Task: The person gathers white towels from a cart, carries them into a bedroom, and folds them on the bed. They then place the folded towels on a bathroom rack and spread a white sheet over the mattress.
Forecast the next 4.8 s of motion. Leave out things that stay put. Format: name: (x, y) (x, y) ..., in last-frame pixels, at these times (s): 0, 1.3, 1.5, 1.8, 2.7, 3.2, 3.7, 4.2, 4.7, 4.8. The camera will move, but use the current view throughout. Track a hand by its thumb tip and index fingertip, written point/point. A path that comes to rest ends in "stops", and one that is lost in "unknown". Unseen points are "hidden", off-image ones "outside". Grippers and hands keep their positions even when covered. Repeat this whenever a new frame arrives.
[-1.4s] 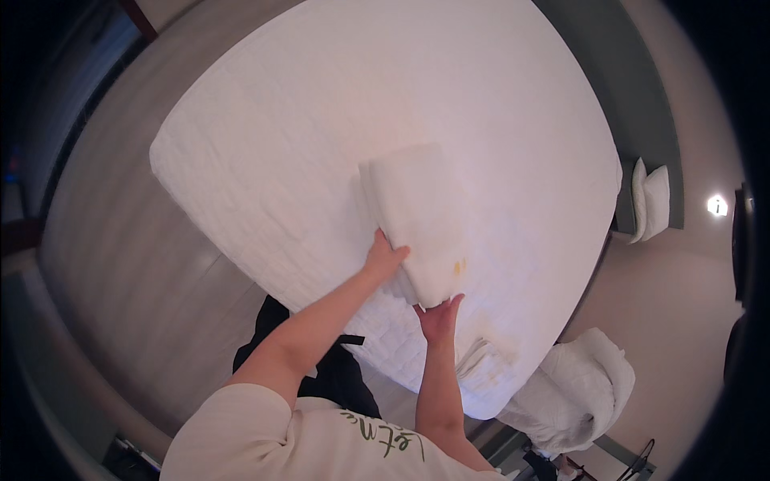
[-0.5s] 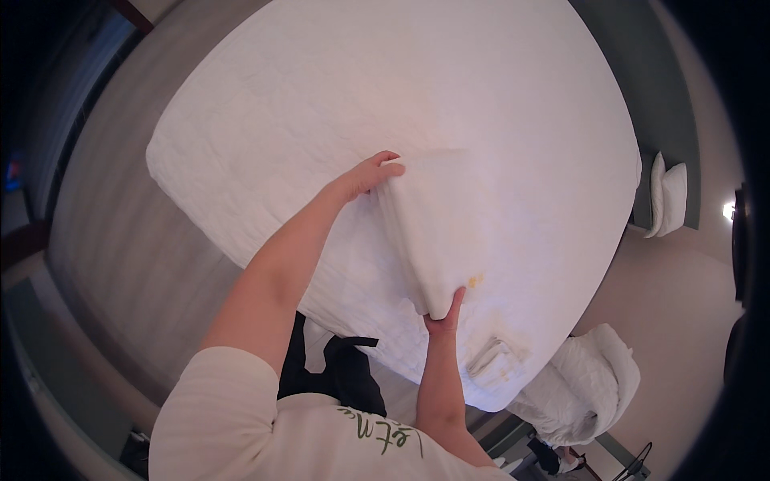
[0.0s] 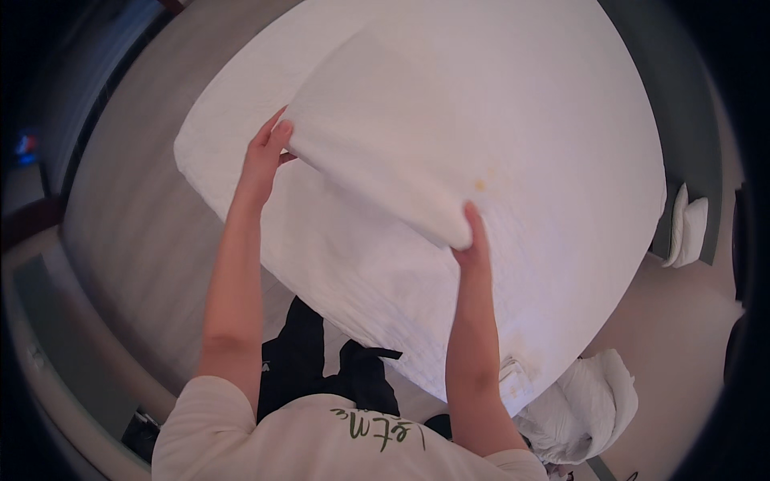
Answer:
folded white bath towels: (387, 138) (410, 144) stops
white hand towel with yellow lettering: (514, 378) (532, 394) (531, 392) (533, 398) outside (631, 402) (644, 439) (524, 386) (483, 324) (484, 324)
left hand: (291, 127)/(291, 119) (507, 360)/(504, 358) (493, 372)/(502, 364) (498, 372)/(508, 366) (615, 451)/(614, 444) (700, 358)/(705, 335) (700, 362)/(706, 338) (432, 353)/(429, 343) (469, 237)/(469, 227) (470, 243)/(471, 236)
right hand: (466, 206)/(450, 199) (496, 384)/(501, 380) (496, 398)/(501, 396) (497, 411)/(501, 408) (616, 463)/(617, 461) (630, 398)/(630, 394) (617, 451)/(621, 448) (495, 415)/(490, 412) (513, 315)/(513, 313) (511, 315)/(511, 313)

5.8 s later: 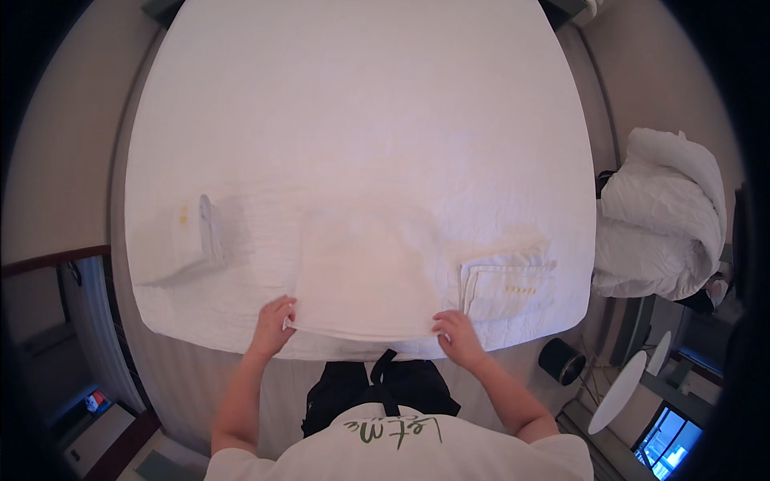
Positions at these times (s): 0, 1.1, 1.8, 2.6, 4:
white hand towel with yellow lettering: (505, 286) (504, 284) (525, 275) (509, 350) (374, 239)
left hand: (296, 323)/(291, 312) (385, 254)/(386, 251) (485, 285)/(483, 277) (354, 163)/(355, 118) (316, 209)/(311, 201)
right hand: (442, 329)/(438, 324) (483, 281)/(484, 277) (494, 287)/(497, 283) (557, 262)/(560, 254) (440, 223)/(440, 217)

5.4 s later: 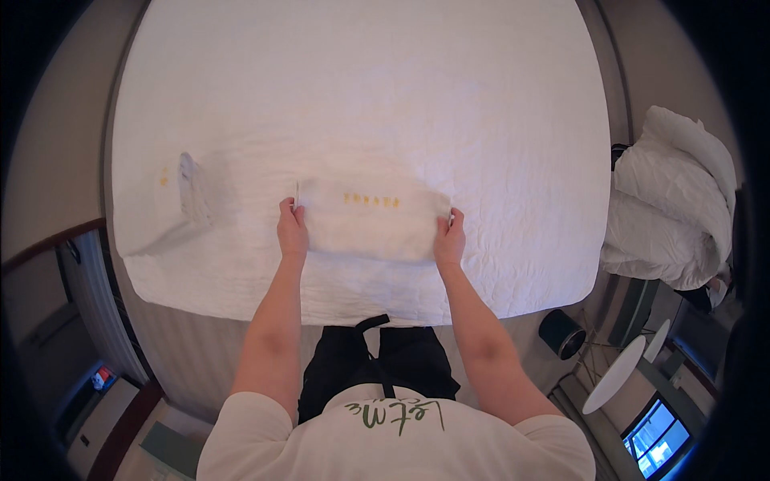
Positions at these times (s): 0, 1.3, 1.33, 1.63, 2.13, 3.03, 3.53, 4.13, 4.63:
folded white bath towels: (164, 204) (164, 204) (164, 204) (164, 204) (206, 218) (102, 341) (83, 346) (59, 320) (37, 274)
white hand towel with yellow lettering: (371, 247) (162, 220) (165, 219) (173, 221) (195, 207) (93, 339) (77, 347) (54, 320) (33, 273)
white hand towel with yellow lettering: (372, 218) (168, 195) (171, 194) (179, 199) (199, 190) (94, 329) (78, 344) (54, 317) (33, 270)
left hand: (300, 208)/(291, 201) (136, 217)/(138, 213) (138, 218)/(140, 213) (147, 230)/(147, 226) (156, 214)/(178, 212) (94, 358)/(97, 352) (86, 368)/(87, 362) (58, 333)/(60, 328) (39, 290)/(41, 286)
right hand: (441, 217)/(450, 211) (201, 161)/(220, 143) (205, 161)/(224, 143) (221, 177)/(238, 157) (240, 177)/(246, 175) (83, 288)/(88, 280) (57, 306)/(61, 304) (41, 290)/(43, 288) (24, 246)/(26, 243)

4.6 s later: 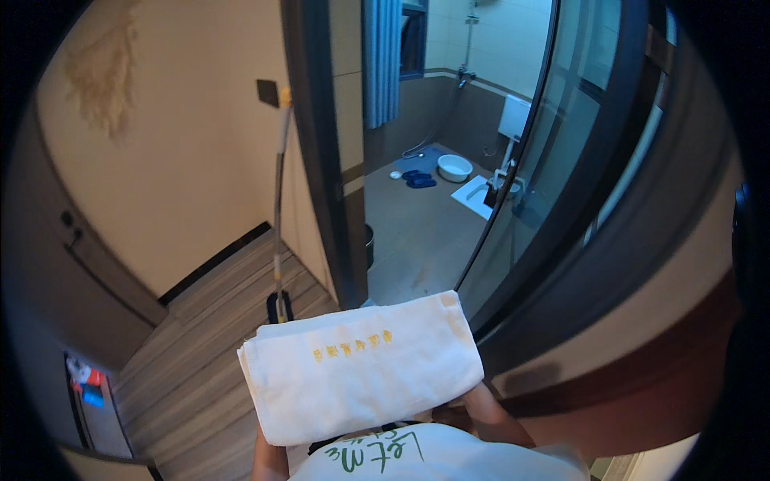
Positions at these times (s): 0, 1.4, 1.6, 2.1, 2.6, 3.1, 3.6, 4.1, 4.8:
folded white bath towels: (366, 391) (418, 144) (410, 114) (362, 21) outside outside outside hidden hidden
white hand towel with yellow lettering: (363, 376) (421, 142) (409, 110) (370, 7) outside outside outside hidden hidden
white hand towel with yellow lettering: (361, 364) (423, 134) (410, 102) outside outside outside outside hidden hidden
left hand: (280, 382)/(291, 380) (384, 122)/(387, 128) (372, 97)/(374, 100) (351, 3)/(346, 3) outside outside outside (409, 151)/(410, 149) (373, 267)/(371, 268)
right hand: (464, 336)/(452, 327) (462, 151)/(457, 153) (452, 117)/(446, 118) (397, 30)/(394, 26) outside outside outside (335, 85)/(335, 82) (289, 177)/(295, 175)

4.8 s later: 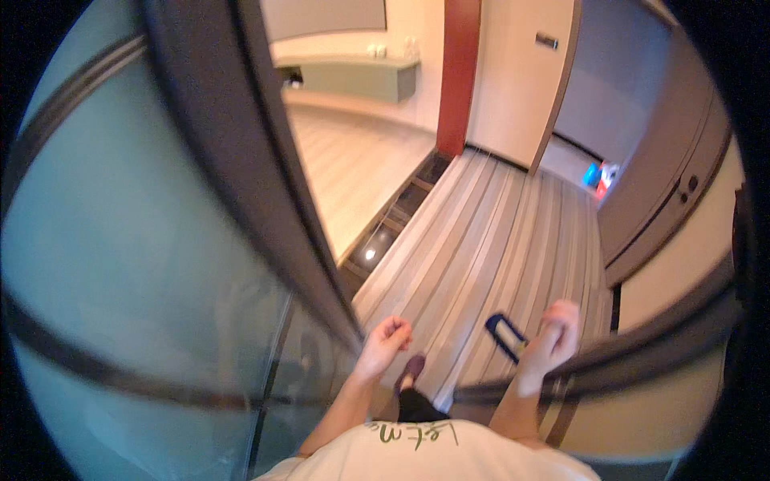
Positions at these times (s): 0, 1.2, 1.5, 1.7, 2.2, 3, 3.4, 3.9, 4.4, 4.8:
left hand: (407, 328)/(409, 329) (354, 134)/(354, 136) (327, 119)/(328, 122) (293, 136)/(296, 139) (209, 187)/(211, 185) (182, 232)/(186, 234) (177, 236)/(182, 240) (185, 241)/(189, 244) (207, 193)/(200, 195) (227, 178)/(228, 183)
right hand: (554, 315)/(549, 318) (418, 165)/(419, 167) (393, 141)/(394, 143) (346, 114)/(348, 115) (269, 162)/(271, 163) (232, 172)/(238, 176) (236, 158)/(238, 160) (253, 165)/(255, 167) (257, 193)/(258, 198) (254, 140)/(259, 140)

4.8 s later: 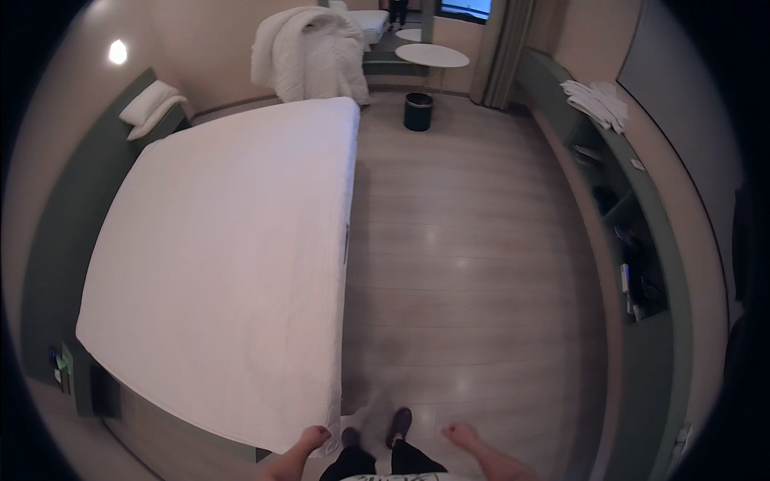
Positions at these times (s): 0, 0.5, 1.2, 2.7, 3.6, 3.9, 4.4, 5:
folded white sheet: (592, 107) (592, 107) (592, 107) (592, 81) (497, 78) (454, 88) (376, 98) (289, 125)
white pillowcase with purple band: (604, 100) (604, 100) (604, 100) (618, 89) hidden hidden hidden hidden
left hand: (331, 436)/(327, 436) (326, 357)/(324, 362) (449, 202)/(445, 207) (585, 74)/(583, 78) (499, 51)/(490, 56) (469, 63)/(456, 69) (385, 78)/(375, 86) (306, 121)/(284, 146)
right hand: (441, 431)/(449, 435) (501, 314)/(500, 313) (573, 192)/(572, 194) (635, 100)/(637, 92) (504, 92)/(495, 97) (486, 100)/(472, 102) (398, 84)/(391, 87) (282, 102)/(287, 104)

